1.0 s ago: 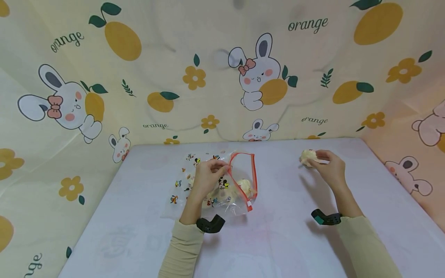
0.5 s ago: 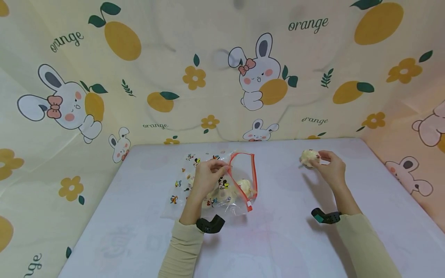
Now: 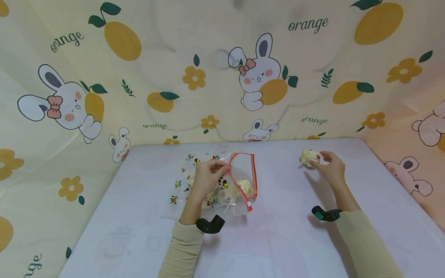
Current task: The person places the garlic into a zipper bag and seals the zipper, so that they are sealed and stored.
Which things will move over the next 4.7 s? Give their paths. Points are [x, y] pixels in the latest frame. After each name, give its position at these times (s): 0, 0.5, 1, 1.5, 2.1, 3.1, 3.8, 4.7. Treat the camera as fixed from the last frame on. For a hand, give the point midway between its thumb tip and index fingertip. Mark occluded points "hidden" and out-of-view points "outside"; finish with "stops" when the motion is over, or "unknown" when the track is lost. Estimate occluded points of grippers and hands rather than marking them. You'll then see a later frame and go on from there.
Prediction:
white garlic bulb: [309, 158] [310, 157] [310, 157] [310, 157] [310, 158] [306, 158] [296, 159] [281, 164]
right hand: [320, 156] [320, 156] [319, 157] [317, 156] [318, 157] [313, 157] [304, 159] [289, 164]

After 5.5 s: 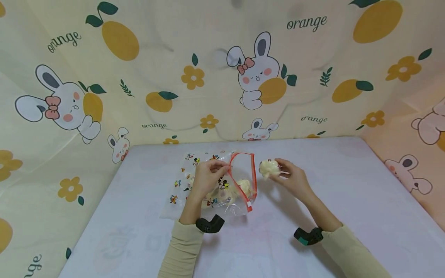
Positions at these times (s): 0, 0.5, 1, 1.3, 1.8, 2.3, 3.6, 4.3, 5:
white garlic bulb: [269, 168] [264, 171] [259, 174] [256, 175] [253, 176] [252, 176] [245, 173] [242, 173] [238, 176]
right hand: [277, 168] [271, 171] [265, 173] [262, 174] [260, 175] [258, 176] [251, 175] stops

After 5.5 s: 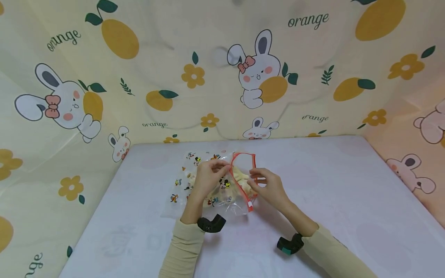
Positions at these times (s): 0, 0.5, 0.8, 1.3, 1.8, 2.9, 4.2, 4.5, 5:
clear cartoon-print bag with red zipper: [213, 183] [214, 185] [214, 185] [214, 185] [214, 187] [214, 187] [217, 185] [218, 185] [222, 185]
left hand: [234, 166] [240, 171] [241, 183] [243, 206] [255, 228] [253, 228] [240, 231] [239, 232] [235, 232]
right hand: [252, 177] [262, 181] [265, 185] [265, 207] [257, 218] [252, 228] [249, 219] [250, 218] [254, 212]

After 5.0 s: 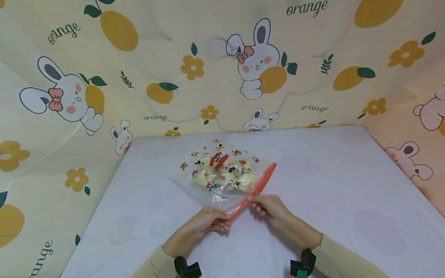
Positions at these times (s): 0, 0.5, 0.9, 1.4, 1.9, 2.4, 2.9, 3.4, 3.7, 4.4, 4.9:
right hand: [254, 202] [257, 195] [259, 191] [260, 190] [258, 193] [261, 194] [259, 194] [256, 194] [256, 193] [260, 188] [260, 186]

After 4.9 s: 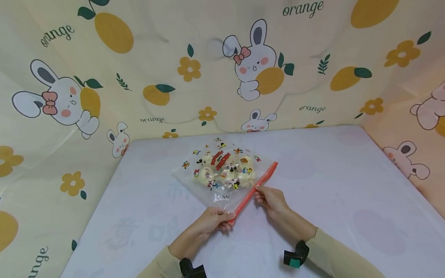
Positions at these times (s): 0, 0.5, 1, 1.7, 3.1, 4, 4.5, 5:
right hand: [259, 187] [259, 186] [259, 185] [260, 184] [265, 177] [268, 175] [268, 173] [270, 171]

